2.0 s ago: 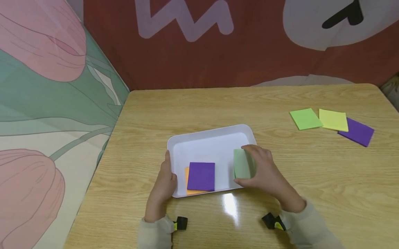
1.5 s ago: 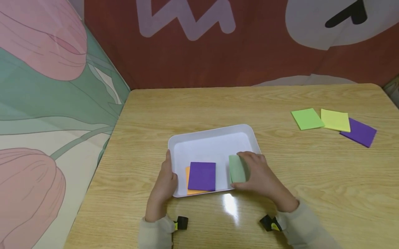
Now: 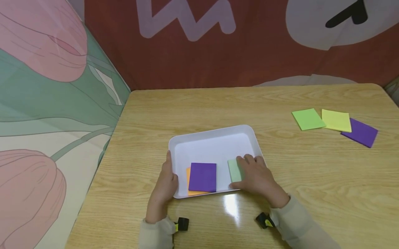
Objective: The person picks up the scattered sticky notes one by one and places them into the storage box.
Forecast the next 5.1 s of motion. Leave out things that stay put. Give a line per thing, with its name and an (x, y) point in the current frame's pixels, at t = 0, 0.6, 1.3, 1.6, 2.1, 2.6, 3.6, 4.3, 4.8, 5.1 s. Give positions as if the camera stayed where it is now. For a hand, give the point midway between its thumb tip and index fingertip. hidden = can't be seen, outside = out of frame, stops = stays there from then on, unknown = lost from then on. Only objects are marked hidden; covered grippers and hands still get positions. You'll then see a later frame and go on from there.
right hand: (236, 172) (236, 171) (251, 154) (260, 149) (273, 146) (285, 143) (297, 140) (304, 138) (309, 131) (309, 127)

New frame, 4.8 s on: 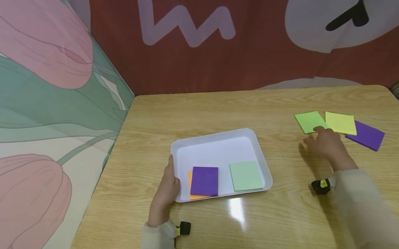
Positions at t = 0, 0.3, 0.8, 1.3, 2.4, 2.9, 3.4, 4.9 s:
right hand: (312, 134) (311, 130) (309, 129) (308, 127) (309, 124) (309, 124) (310, 122) (308, 120)

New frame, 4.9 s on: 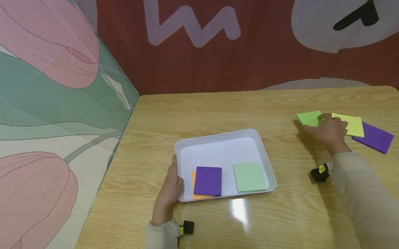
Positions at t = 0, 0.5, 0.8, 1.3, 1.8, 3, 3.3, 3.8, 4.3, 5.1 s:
lime green sticky note pad: (311, 119) (310, 119) (308, 118) (307, 117) (304, 117) (298, 117) (296, 118) (294, 118) (292, 118) (290, 118)
right hand: (314, 121) (313, 121) (311, 121) (311, 120) (308, 120) (302, 121) (300, 122) (299, 122) (297, 122) (294, 123)

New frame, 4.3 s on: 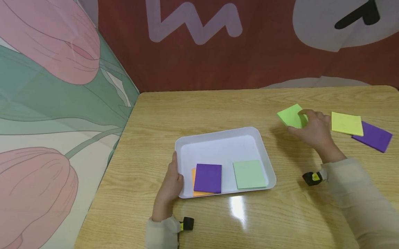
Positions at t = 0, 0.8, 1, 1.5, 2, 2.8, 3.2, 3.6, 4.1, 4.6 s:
lime green sticky note pad: (292, 117) (290, 116) (289, 117) (287, 118) (285, 119) (279, 121) (277, 122) (274, 124) (270, 127) (267, 130)
right hand: (297, 120) (294, 121) (294, 122) (291, 123) (288, 124) (283, 126) (281, 126) (277, 128) (273, 132) (270, 135)

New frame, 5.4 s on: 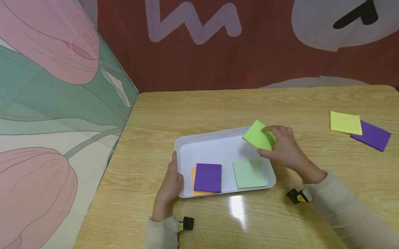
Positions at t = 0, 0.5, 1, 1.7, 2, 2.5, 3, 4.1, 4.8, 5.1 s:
lime green sticky note pad: (259, 136) (254, 141) (251, 147) (249, 155) (248, 159) (248, 162) (246, 166) (247, 169) stops
right hand: (263, 141) (258, 147) (254, 153) (252, 161) (253, 164) (253, 168) (249, 171) (248, 173) (249, 169) (253, 162)

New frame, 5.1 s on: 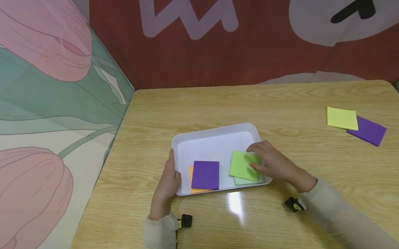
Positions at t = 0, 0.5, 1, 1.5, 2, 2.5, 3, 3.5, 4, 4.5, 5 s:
right hand: (251, 159) (259, 151) (265, 147) (274, 143) (283, 138) (290, 135) (297, 134) (304, 132) (311, 131) (319, 130) (324, 130)

